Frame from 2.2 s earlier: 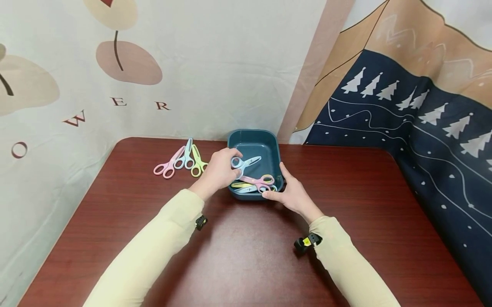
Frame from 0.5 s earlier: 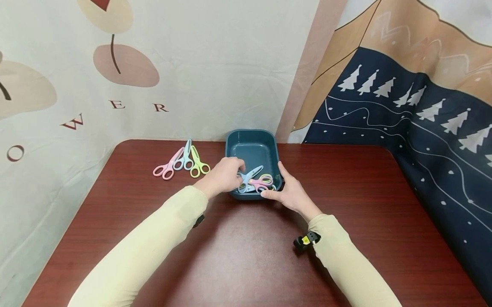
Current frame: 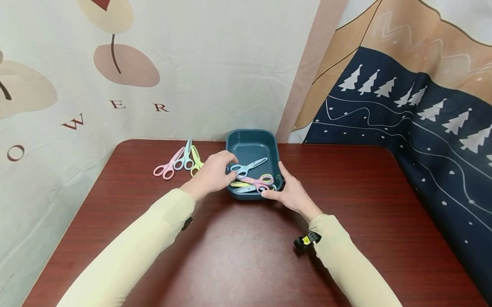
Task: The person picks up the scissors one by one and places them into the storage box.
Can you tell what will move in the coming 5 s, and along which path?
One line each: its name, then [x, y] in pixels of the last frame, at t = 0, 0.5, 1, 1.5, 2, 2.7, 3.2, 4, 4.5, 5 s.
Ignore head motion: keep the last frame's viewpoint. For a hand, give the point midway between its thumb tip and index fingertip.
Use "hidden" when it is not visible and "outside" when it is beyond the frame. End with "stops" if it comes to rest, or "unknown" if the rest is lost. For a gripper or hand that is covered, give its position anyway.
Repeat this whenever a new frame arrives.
left hand: [230, 168] [217, 161] [201, 161] [184, 163] [170, 163] [159, 168] stops

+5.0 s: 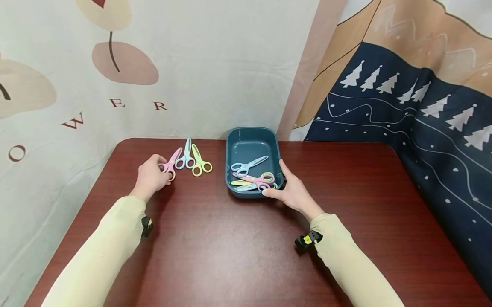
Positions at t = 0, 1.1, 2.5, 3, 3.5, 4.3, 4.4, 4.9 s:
pink scissors: [170, 164] [173, 157] [193, 150] [198, 150] [206, 149] [219, 149] [220, 148] [227, 149]
left hand: [160, 169] [162, 160] [180, 154] [186, 153] [194, 152] [207, 151] [209, 151] [216, 152]

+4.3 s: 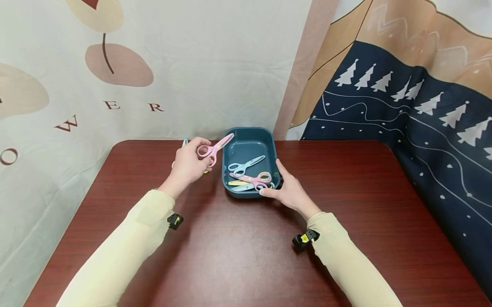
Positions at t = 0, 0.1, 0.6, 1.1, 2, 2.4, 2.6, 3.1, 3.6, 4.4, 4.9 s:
pink scissors: [214, 149] [216, 148] [223, 149] [231, 151] [240, 148] [242, 148] [243, 149] [245, 151] [246, 154] [256, 158] [256, 158]
left hand: [203, 152] [205, 152] [212, 152] [221, 152] [232, 148] [234, 148] [236, 148] [237, 150] [237, 153] [231, 146] [217, 139]

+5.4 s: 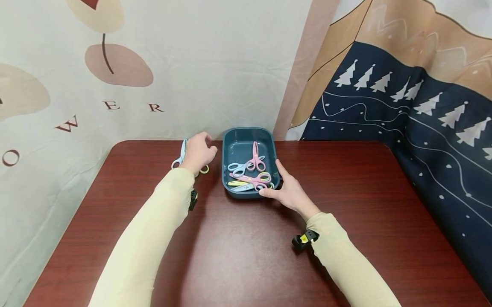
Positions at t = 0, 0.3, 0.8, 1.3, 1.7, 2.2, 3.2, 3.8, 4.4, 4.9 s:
lime green scissors: [202, 169] [202, 169] [202, 169] [198, 162] [198, 162] [203, 160] [199, 161] [200, 160] stops
left hand: [206, 143] [200, 148] [194, 157] [194, 166] [192, 167] [192, 170] [187, 173] [188, 174] [189, 172] [187, 167]

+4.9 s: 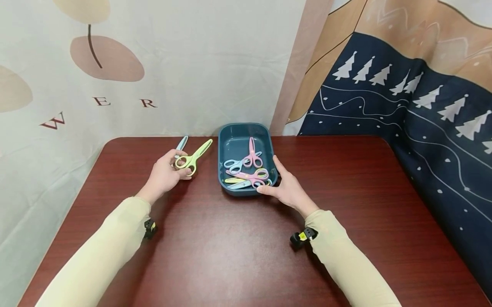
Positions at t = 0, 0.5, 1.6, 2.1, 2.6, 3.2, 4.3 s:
lime green scissors: [193, 158] [195, 155] [215, 153] [223, 153] [232, 156] [241, 162] [245, 169]
left hand: [182, 164] [183, 160] [202, 156] [209, 155] [217, 157] [227, 161] [231, 167]

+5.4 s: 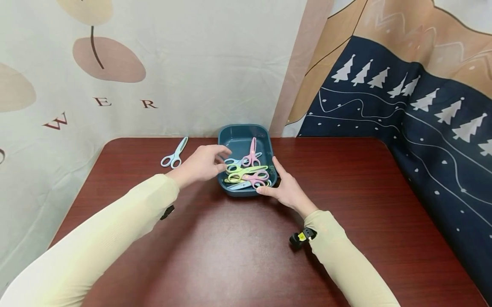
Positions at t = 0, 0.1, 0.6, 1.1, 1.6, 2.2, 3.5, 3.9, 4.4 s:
left hand: [222, 160] [220, 160] [208, 158] [194, 154] [184, 153] [174, 154] [166, 161] stops

